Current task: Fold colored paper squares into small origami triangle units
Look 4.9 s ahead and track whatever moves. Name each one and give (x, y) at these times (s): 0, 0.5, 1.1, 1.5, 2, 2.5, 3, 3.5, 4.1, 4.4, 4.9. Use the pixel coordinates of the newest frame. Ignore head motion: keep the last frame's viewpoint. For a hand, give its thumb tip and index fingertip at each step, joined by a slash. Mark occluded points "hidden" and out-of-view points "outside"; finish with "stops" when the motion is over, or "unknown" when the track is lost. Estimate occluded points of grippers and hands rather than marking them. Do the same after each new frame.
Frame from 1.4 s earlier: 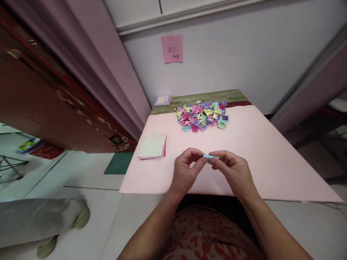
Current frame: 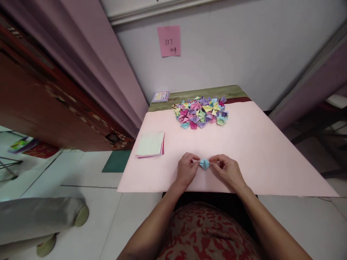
light blue folded origami paper: (204, 164) (205, 166) (205, 164) (205, 162) (206, 162) (206, 162) (205, 159) (204, 141) (200, 142) (201, 136) hidden
left hand: (197, 163)/(200, 160) (205, 162)/(207, 164) (203, 161)/(205, 162) (197, 160)/(198, 162) (198, 164)/(205, 164) (203, 164)/(203, 164) (201, 161)/(205, 157) (202, 145)/(205, 141) (198, 142)/(202, 143) (198, 138)/(196, 136) (162, 142)/(162, 139)
right hand: (211, 163)/(210, 162) (209, 164)/(208, 164) (211, 161)/(208, 161) (214, 162)/(211, 162) (215, 164)/(208, 163) (209, 163)/(211, 164) (208, 162)/(208, 162) (208, 144)/(208, 145) (204, 143)/(204, 146) (204, 135)/(204, 138) (215, 130)/(214, 136)

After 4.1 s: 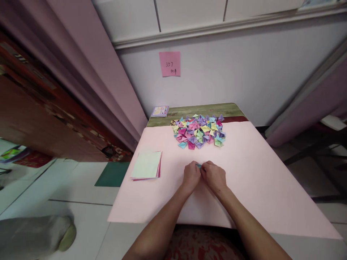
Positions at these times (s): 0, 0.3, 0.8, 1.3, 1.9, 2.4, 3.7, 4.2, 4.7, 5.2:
light green paper square: (146, 165) (146, 165) (146, 165) (147, 163) (148, 163) (200, 179) (195, 177) (193, 177) (204, 183) (206, 185)
left hand: (197, 167)/(201, 168) (197, 163)/(195, 159) (160, 168)/(160, 164) (158, 169)/(152, 166) (151, 171)/(152, 170) (192, 196)/(199, 196) (199, 195)/(199, 193) (196, 184)/(194, 184) (208, 198)/(207, 191) (212, 199)/(208, 190)
right hand: (203, 168)/(203, 171) (203, 159)/(203, 162) (214, 155)/(213, 160) (213, 171)/(212, 174) (215, 171)/(214, 174) (216, 189)/(212, 173) (201, 178)/(209, 180) (209, 192)/(210, 176) (218, 200)/(218, 198) (221, 199)/(226, 189)

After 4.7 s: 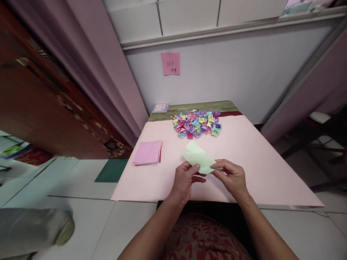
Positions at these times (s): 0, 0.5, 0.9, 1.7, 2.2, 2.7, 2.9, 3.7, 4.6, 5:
light green paper square: (199, 157) (201, 158) (202, 161) (200, 166) (200, 159) (200, 163) (199, 163) (199, 167) (200, 172) (202, 173)
left hand: (202, 164)/(201, 163) (205, 164)/(202, 161) (204, 168)/(201, 169) (191, 162)/(195, 159) (201, 169)/(198, 164) (197, 165)/(196, 158) (196, 165)/(197, 159) (195, 167)/(197, 162) (198, 170)/(200, 164) (198, 170)/(201, 168)
right hand: (211, 169)/(211, 168) (213, 165)/(218, 160) (208, 167)/(209, 169) (209, 172)/(208, 160) (207, 169)/(212, 170) (202, 176)/(209, 164) (203, 175)/(209, 168) (206, 170)/(206, 174) (205, 168)/(205, 166) (204, 175)/(204, 168)

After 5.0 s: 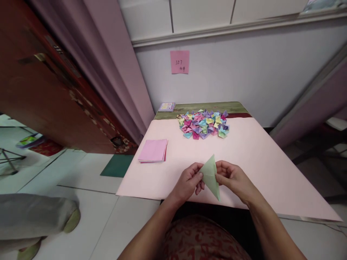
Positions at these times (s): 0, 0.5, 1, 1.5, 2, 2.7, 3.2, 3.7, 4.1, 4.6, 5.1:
light green paper square: (210, 176) (214, 177) (216, 179) (201, 162) (206, 164) (206, 162) (206, 163) stops
left hand: (206, 173)/(208, 170) (210, 188)/(215, 172) (210, 184)/(213, 169) (204, 167)/(204, 166) (203, 160)/(202, 163) (200, 164)/(201, 157) (199, 164)/(201, 157) (200, 164)/(202, 161) (201, 165)/(202, 166) stops
right hand: (212, 178)/(211, 171) (211, 179)/(208, 175) (210, 177)/(207, 174) (218, 161)/(210, 161) (207, 162)/(207, 160) (207, 163)/(208, 151) (208, 164)/(206, 154) (207, 163)/(205, 162) (212, 166)/(208, 164) (207, 165)/(206, 156) (212, 168)/(206, 164)

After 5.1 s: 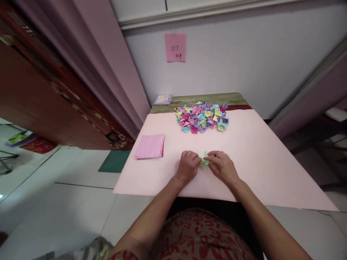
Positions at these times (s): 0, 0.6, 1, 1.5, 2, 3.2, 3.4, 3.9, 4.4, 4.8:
light green paper square: (204, 160) (205, 161) (205, 159) (204, 160) (204, 166) (200, 163) (199, 162) (201, 160) (211, 159) (217, 157)
left hand: (200, 162)/(202, 162) (198, 166)/(202, 166) (202, 164)/(201, 159) (202, 165)/(200, 159) (198, 166)/(199, 168) (196, 166)/(195, 163) (195, 168)/(195, 163) (200, 162)/(196, 156) (212, 155)/(203, 148) (222, 160)/(215, 163)
right hand: (210, 163)/(204, 159) (214, 167)/(209, 166) (207, 163)/(212, 157) (208, 164)/(212, 165) (212, 167)/(207, 165) (203, 167)/(205, 160) (201, 169)/(204, 160) (199, 162)/(205, 161) (214, 156)/(216, 157) (223, 158)/(223, 158)

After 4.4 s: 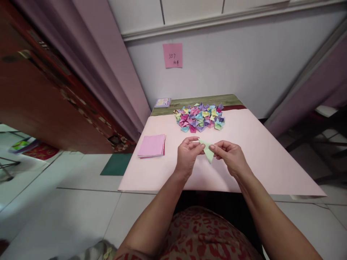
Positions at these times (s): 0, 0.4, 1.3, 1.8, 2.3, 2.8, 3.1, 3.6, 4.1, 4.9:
light green paper square: (208, 150) (212, 148) (232, 127) (238, 121) (244, 134) (231, 144) (216, 147) (204, 152) (198, 147) (199, 153)
left hand: (208, 146)/(200, 141) (216, 150)/(211, 154) (230, 131)/(226, 130) (242, 124)/(235, 129) (246, 133)/(237, 140) (229, 142)/(225, 149) (213, 146)/(211, 154) (203, 151)/(198, 150) (200, 152)/(197, 154) (202, 156)/(203, 154)
right hand: (210, 147)/(212, 149) (217, 148)/(218, 149) (235, 132)/(234, 134) (245, 130)/(244, 130) (256, 121)/(241, 132) (233, 141)/(229, 145) (220, 146)/(223, 156) (204, 153)/(205, 151) (199, 149)/(202, 148) (201, 155)/(202, 152)

